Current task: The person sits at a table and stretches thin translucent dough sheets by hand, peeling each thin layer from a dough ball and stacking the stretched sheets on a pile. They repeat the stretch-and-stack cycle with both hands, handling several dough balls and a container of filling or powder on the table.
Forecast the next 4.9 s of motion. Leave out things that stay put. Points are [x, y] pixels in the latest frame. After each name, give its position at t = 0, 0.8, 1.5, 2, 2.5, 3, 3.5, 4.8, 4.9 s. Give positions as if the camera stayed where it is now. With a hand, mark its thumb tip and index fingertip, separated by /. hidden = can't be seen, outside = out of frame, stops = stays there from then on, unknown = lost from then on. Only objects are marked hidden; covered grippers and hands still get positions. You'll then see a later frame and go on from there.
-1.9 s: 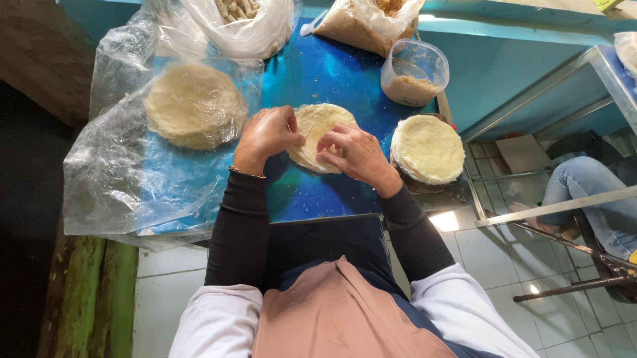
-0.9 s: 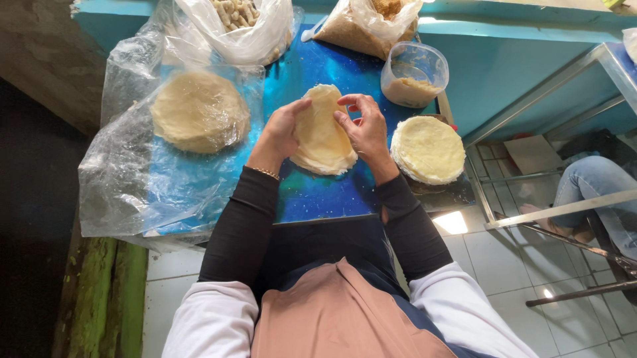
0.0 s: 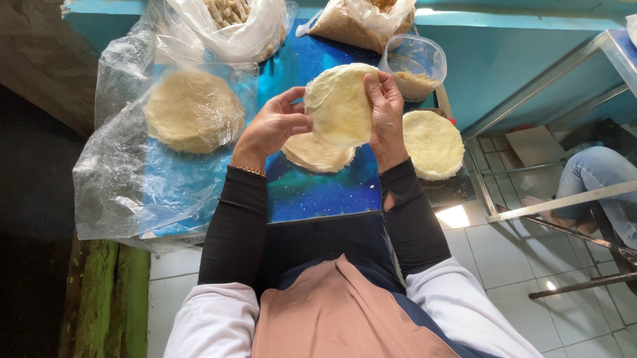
thin round dough sheet: [341, 104] [334, 102] [317, 109] [321, 115] [319, 113] [314, 106] [327, 98] [315, 105] [316, 104]
left hand: [309, 119]/[316, 93] [303, 109]/[307, 87] [308, 114]/[310, 89] [311, 111]/[310, 105] [309, 107]/[308, 98] [308, 106]/[309, 92] [323, 109]/[323, 101] [315, 113]/[317, 110] [316, 114]/[317, 111]
right hand: [369, 77]/[367, 73] [351, 95]/[362, 73] [318, 123]/[323, 118] [318, 120]/[321, 115] [320, 117]/[323, 112] [318, 125]/[317, 108] [342, 99]/[334, 94] [322, 114]/[324, 109] [322, 114]/[324, 110]

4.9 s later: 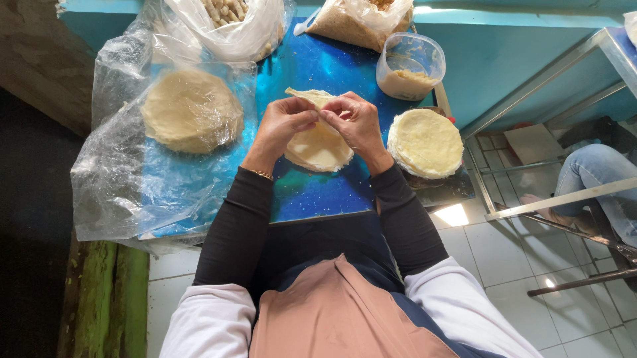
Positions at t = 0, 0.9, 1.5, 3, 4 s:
thin round dough sheet: [315, 103] [320, 96] [332, 110] [334, 103] [338, 110]
left hand: [315, 113]/[316, 111] [298, 87]/[298, 87] [323, 99]/[315, 93] [308, 90]/[311, 92] [247, 69]/[253, 80]
right hand: [321, 113]/[323, 109] [331, 98]/[329, 88] [334, 99]/[334, 91] [349, 90]/[344, 85] [361, 86]/[367, 89]

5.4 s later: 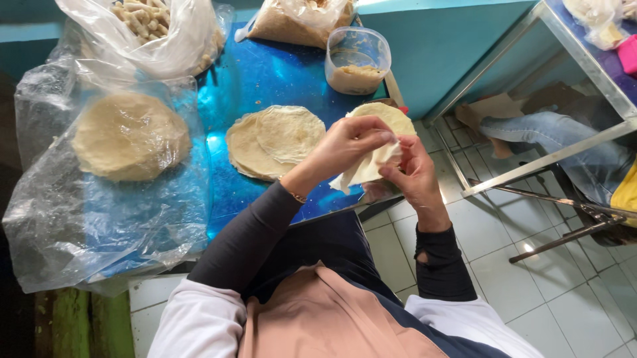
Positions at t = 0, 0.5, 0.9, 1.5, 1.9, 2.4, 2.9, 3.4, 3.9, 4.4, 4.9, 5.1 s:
thin round dough sheet: [290, 134] [290, 134] [290, 134] [290, 134] [290, 134] [283, 131] [269, 104] [275, 121] [270, 109] [267, 118] [271, 113] [271, 108]
thin round dough sheet: [368, 164] [388, 138] [381, 133] stops
left hand: [389, 137]/[390, 141] [383, 118]/[375, 107] [359, 115]/[356, 104] [352, 118]/[351, 106] [331, 111]/[330, 97] [250, 99]/[251, 101] [267, 99]/[265, 104] [256, 104]/[255, 106] [257, 104]/[258, 106] [256, 99]/[255, 99] [264, 101]/[267, 104] [254, 97]/[256, 97]
right hand: [387, 166]/[392, 146] [411, 116]/[410, 118] [395, 112]/[398, 109] [404, 111]/[410, 104] [408, 115]/[414, 105] [289, 156]/[294, 152] [276, 95]/[273, 96] [276, 95]/[274, 100] [273, 101]/[282, 102] [266, 105]/[272, 95] [267, 96]/[272, 91] [278, 87]/[282, 86]

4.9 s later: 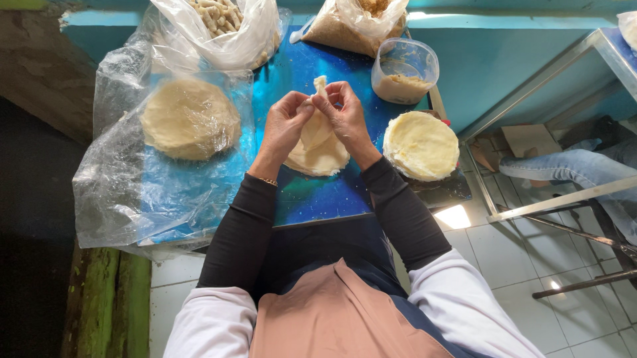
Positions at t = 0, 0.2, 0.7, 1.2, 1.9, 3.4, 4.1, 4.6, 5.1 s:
thin round dough sheet: [317, 114] [319, 110] [315, 115] [313, 106] [296, 95] [303, 114] [321, 126] [329, 120] [316, 123]
thin round dough sheet: hidden hidden hidden hidden [355, 99] [417, 144] stops
left hand: [312, 102]/[314, 106] [304, 97]/[305, 98] [306, 92]/[310, 95] [294, 86]/[295, 93] [262, 79]/[267, 87] [304, 94]/[305, 102] [314, 102]/[322, 104] [308, 117]/[311, 117] [310, 116]/[312, 110]
right hand: [315, 98]/[320, 94] [327, 91]/[330, 91] [328, 89]/[329, 91] [335, 83]/[345, 88] [378, 80]/[388, 87] [437, 122]/[443, 120] [347, 103]/[343, 89] [340, 88]/[343, 87] [312, 123]/[322, 116]

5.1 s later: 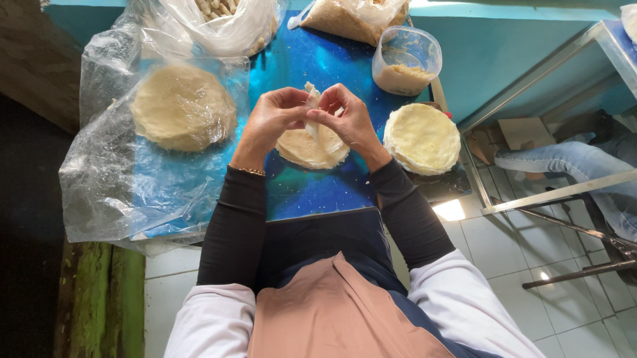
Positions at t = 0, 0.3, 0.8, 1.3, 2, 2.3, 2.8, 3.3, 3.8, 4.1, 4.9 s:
thin round dough sheet: [315, 113] [313, 113] [314, 106] [313, 116] [320, 108] [317, 112] [317, 112] [299, 99] [285, 110] [279, 101] [279, 105]
thin round dough sheet: hidden hidden hidden hidden hidden hidden hidden [345, 94] [393, 115] [474, 96] [423, 135]
left hand: [309, 106]/[311, 101] [310, 107]/[310, 102] [299, 105]/[303, 97] [316, 94]/[317, 98] [318, 94]/[318, 94] [308, 84]/[308, 91] [306, 81]/[303, 89] [279, 72]/[281, 85] [264, 71]/[270, 83] [271, 73]/[276, 85] [275, 75]/[280, 86]
right hand: [311, 114]/[321, 106] [318, 109]/[319, 107] [332, 96]/[331, 98] [327, 99]/[327, 93] [330, 99]/[333, 87] [334, 91]/[332, 87] [340, 85]/[340, 89] [371, 76]/[371, 80] [421, 85]/[414, 83] [488, 67]/[489, 66] [404, 150]/[405, 136]

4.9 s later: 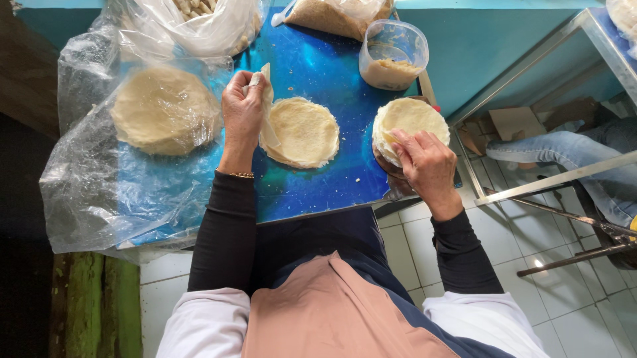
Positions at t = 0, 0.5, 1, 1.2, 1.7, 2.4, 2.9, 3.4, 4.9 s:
thin round dough sheet: [266, 103] [276, 103] [298, 127] stops
thin round dough sheet: [412, 129] [411, 130] [413, 131] [411, 130] [409, 129] [411, 130] [428, 107] [421, 116] [409, 130]
left hand: [260, 73]/[265, 84] [274, 74]/[280, 82] [299, 90]/[303, 100] [297, 95]/[296, 100] [295, 94]/[293, 100] [295, 93]/[295, 100] [295, 93]/[296, 99] [297, 93]/[297, 99] [301, 91]/[305, 97]
right hand: [393, 145]/[394, 130] [397, 166]/[403, 149] [346, 146]/[361, 122] [389, 151]/[399, 137] [394, 152]/[403, 139] [400, 154]/[405, 144] [451, 78]/[451, 82] [441, 80]/[438, 83] [435, 117]/[441, 99]

